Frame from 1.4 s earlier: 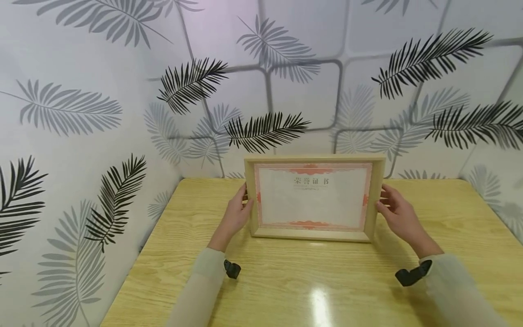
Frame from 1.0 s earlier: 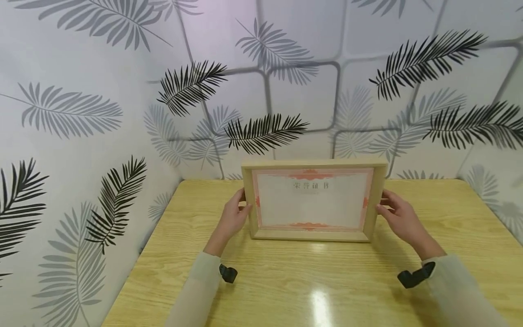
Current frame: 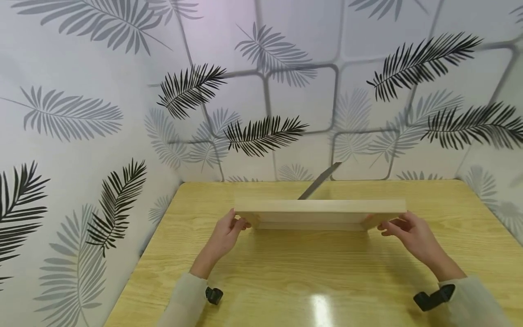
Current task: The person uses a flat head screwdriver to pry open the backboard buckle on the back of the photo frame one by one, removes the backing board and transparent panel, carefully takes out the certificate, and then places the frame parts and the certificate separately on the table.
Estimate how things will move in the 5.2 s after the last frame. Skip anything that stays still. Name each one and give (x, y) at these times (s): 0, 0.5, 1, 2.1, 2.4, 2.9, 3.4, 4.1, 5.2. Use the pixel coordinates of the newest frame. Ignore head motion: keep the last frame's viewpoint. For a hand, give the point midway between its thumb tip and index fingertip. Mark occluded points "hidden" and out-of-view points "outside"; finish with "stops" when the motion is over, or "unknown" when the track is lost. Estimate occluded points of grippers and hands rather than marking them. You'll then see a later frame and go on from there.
wooden photo frame: (317, 213) (317, 229) (315, 240) (312, 228) (313, 223) (313, 223) (314, 223) (313, 223) (320, 223)
yellow-handled screwdriver: (404, 220) (404, 220) (404, 220) (404, 220) (404, 220) (403, 220) (403, 220) (394, 213) (305, 202)
left hand: (249, 211) (251, 216) (255, 226) (261, 218) (262, 215) (262, 216) (261, 215) (261, 216) (270, 209)
right hand: (373, 213) (377, 226) (368, 230) (357, 218) (356, 215) (368, 212) (388, 218) (386, 213) (306, 202)

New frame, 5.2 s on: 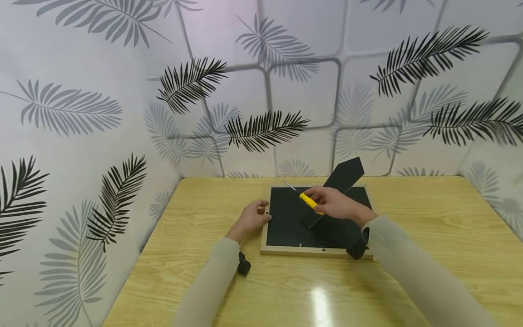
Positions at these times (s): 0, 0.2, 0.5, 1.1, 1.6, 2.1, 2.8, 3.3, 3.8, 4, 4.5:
wooden photo frame: (320, 219) (321, 219) (321, 219) (321, 218) (321, 218) (321, 217) (332, 221) (334, 222) (340, 224) stops
yellow-handled screwdriver: (306, 199) (305, 199) (304, 199) (296, 197) (296, 196) (295, 195) (299, 191) (294, 188) (299, 187) (295, 187) (293, 186)
left hand: (271, 205) (270, 205) (271, 205) (270, 204) (270, 203) (270, 204) (278, 206) (280, 207) (285, 209) stops
right hand: (306, 198) (305, 199) (306, 199) (301, 195) (303, 193) (299, 192) (307, 179) (297, 177) (302, 175) (297, 174) (293, 173)

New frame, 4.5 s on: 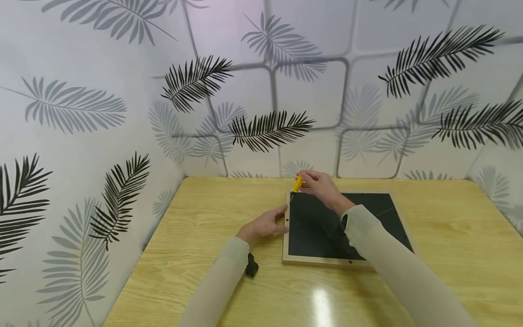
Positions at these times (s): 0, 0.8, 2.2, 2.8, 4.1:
yellow-handled screwdriver: (297, 187) (293, 185) (328, 198) (330, 209) (325, 218)
left hand: (288, 212) (288, 212) (289, 223) unknown
right hand: (297, 174) (292, 170) (334, 183) (336, 196) (332, 209)

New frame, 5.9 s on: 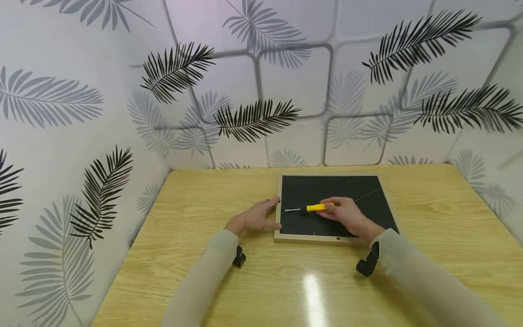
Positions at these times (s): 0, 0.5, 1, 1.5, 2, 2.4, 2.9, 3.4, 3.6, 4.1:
wooden photo frame: (334, 206) (334, 206) (334, 206) (334, 206) (334, 206) (334, 207) (327, 215) (325, 215) (324, 221) (323, 226)
yellow-handled screwdriver: (312, 208) (309, 208) (307, 204) (307, 202) (302, 198) (319, 196) (334, 195) (327, 198) (329, 196) (325, 195)
right hand: (319, 200) (317, 200) (314, 197) (313, 195) (308, 189) (325, 185) (339, 184) (334, 186) (337, 185) (331, 184)

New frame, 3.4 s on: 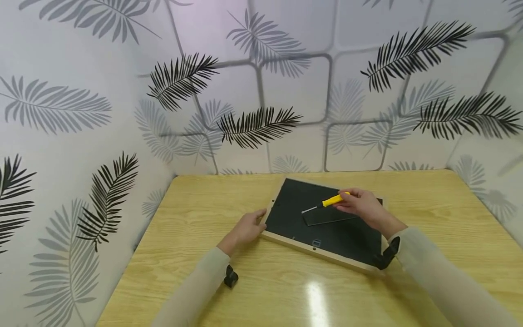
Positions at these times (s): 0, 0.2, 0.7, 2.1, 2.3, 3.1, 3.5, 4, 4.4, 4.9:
wooden photo frame: (326, 220) (325, 226) (324, 231) (331, 236) stops
yellow-handled screwdriver: (328, 203) (330, 200) (325, 200) (317, 205) (316, 206) (316, 206) (312, 202) (310, 201) (310, 201) (307, 199)
left hand: (267, 212) (269, 207) (265, 210) (285, 211) stops
right hand: (334, 190) (337, 189) (332, 189) (324, 195) (323, 196) (322, 199) (316, 194) (315, 189) (316, 189) (311, 187)

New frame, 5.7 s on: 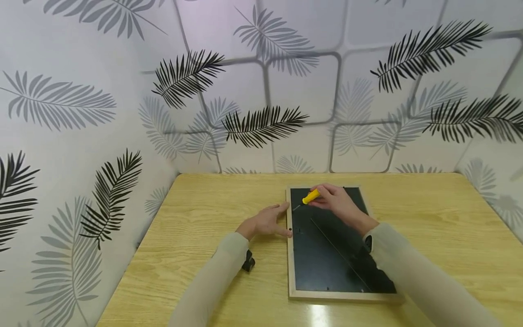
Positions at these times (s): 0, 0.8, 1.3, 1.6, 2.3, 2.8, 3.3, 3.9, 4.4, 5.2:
wooden photo frame: (337, 238) hidden hidden hidden (337, 239) (337, 236) (338, 222) (338, 221) (338, 221) hidden
yellow-handled screwdriver: (307, 199) (299, 196) (296, 196) (294, 196) (309, 196) (318, 199) (330, 221) (330, 223) (329, 225) (315, 216)
right hand: (310, 187) (298, 184) (293, 184) (290, 183) (312, 184) (323, 185) (336, 206) (338, 211) (337, 214) (317, 203)

